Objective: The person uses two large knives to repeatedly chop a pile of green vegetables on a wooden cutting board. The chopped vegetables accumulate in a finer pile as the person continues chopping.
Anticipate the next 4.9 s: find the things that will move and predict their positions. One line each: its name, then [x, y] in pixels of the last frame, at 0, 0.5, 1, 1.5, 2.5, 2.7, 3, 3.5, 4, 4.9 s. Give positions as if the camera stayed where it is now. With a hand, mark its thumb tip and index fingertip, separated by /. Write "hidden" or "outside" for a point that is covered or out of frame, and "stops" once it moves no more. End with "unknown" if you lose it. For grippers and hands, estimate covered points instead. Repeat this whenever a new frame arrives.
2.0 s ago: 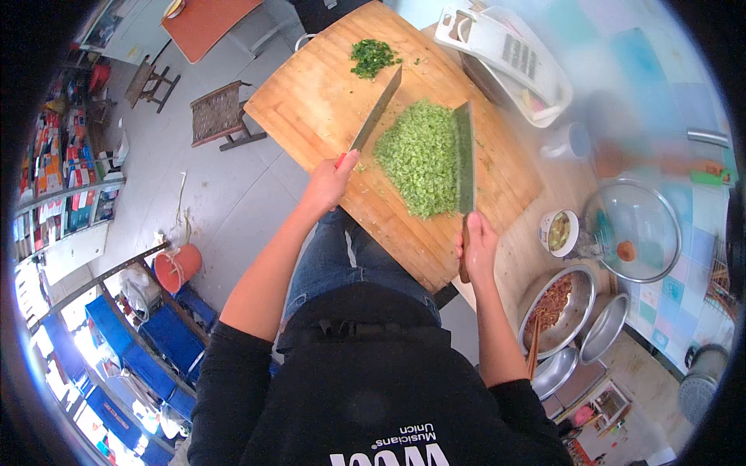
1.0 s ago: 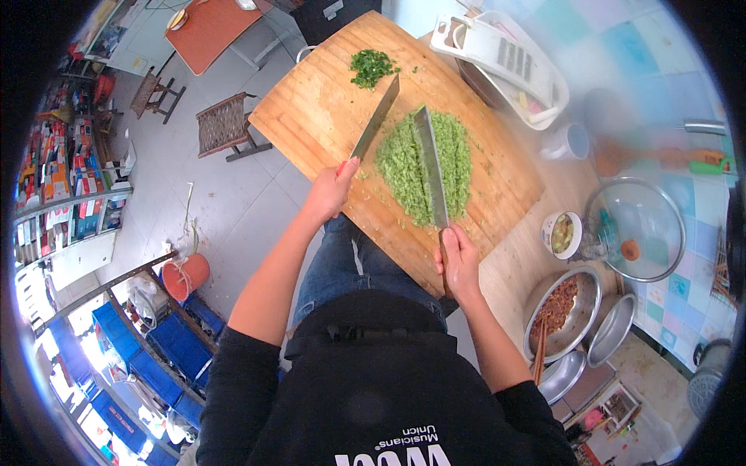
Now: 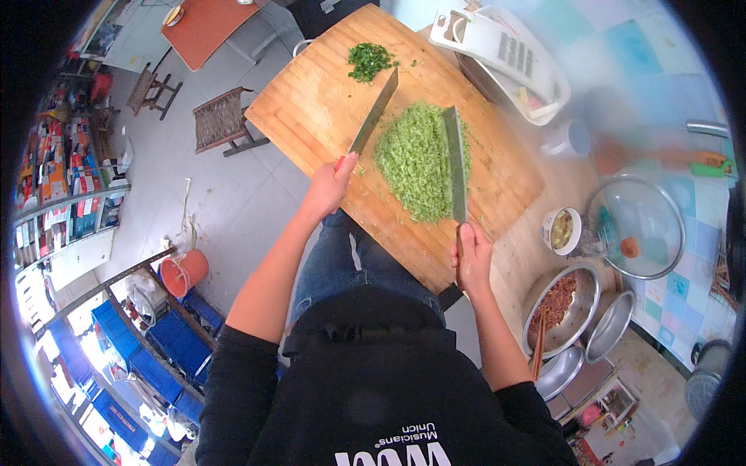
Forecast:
wooden-handled cleaver: [457, 175] [448, 181] [416, 201] [439, 171] [452, 171] [454, 172] [461, 174] [464, 165] [447, 166] [415, 150]
right hand: [464, 222]/[455, 216] [461, 240]/[453, 232] [459, 238]/[456, 220] [461, 226]/[456, 215] [452, 218]/[443, 212] [456, 220]/[445, 211] [465, 222]/[450, 228] [456, 214]/[443, 205] [450, 213]/[439, 204] [416, 195]/[405, 192]

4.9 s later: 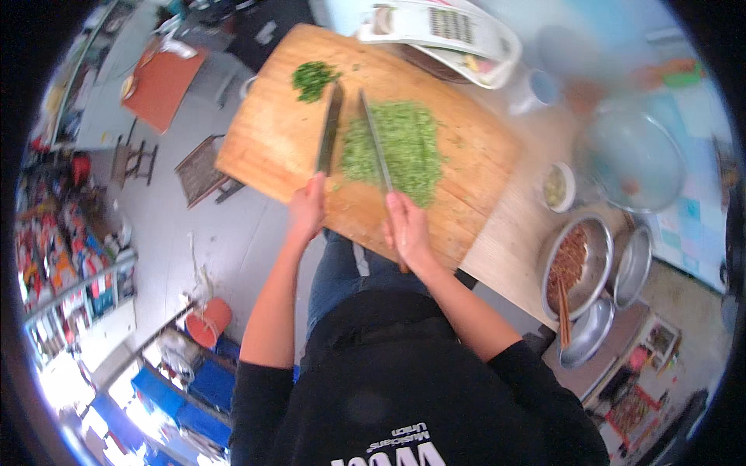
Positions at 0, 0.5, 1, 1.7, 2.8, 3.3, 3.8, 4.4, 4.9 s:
wooden-handled cleaver: [379, 153] [398, 155] [419, 158] [390, 177] [398, 151] [410, 149] [417, 155] [401, 187] [404, 150]
right hand: [392, 196]/[383, 195] [412, 201]/[403, 195] [435, 200]/[423, 197] [421, 225]/[407, 227] [421, 190]/[407, 193] [427, 192]/[417, 193] [438, 206]/[427, 211] [457, 214]/[451, 195] [427, 203]/[421, 195]

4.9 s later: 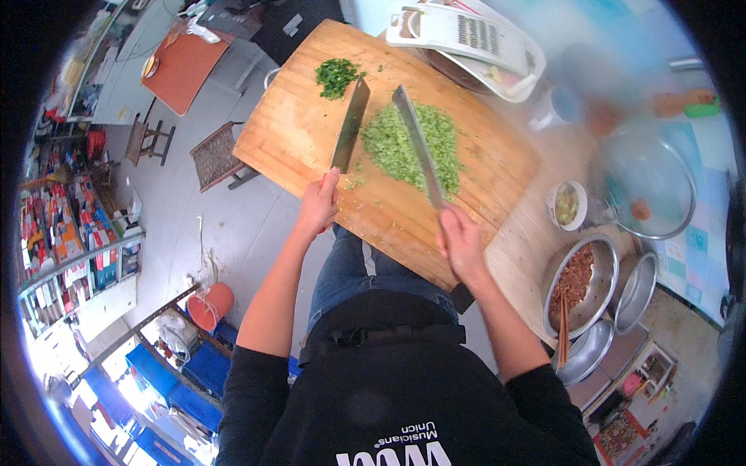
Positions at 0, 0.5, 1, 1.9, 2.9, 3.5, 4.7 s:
wooden-handled cleaver: [422, 155] [414, 147] [420, 152] [425, 157] [410, 162] [454, 178] [397, 147]
left hand: [335, 167]/[329, 199] [323, 164]/[321, 194] [321, 164]/[319, 194] [337, 165]/[332, 188] [333, 166]/[329, 185] [327, 162]/[324, 184] [323, 160]/[320, 184]
right hand: [441, 210]/[435, 201] [422, 200]/[420, 192] [425, 204]/[423, 197] [410, 203]/[407, 196] [402, 208]/[387, 217] [440, 230]/[443, 222] [391, 196]/[386, 191]

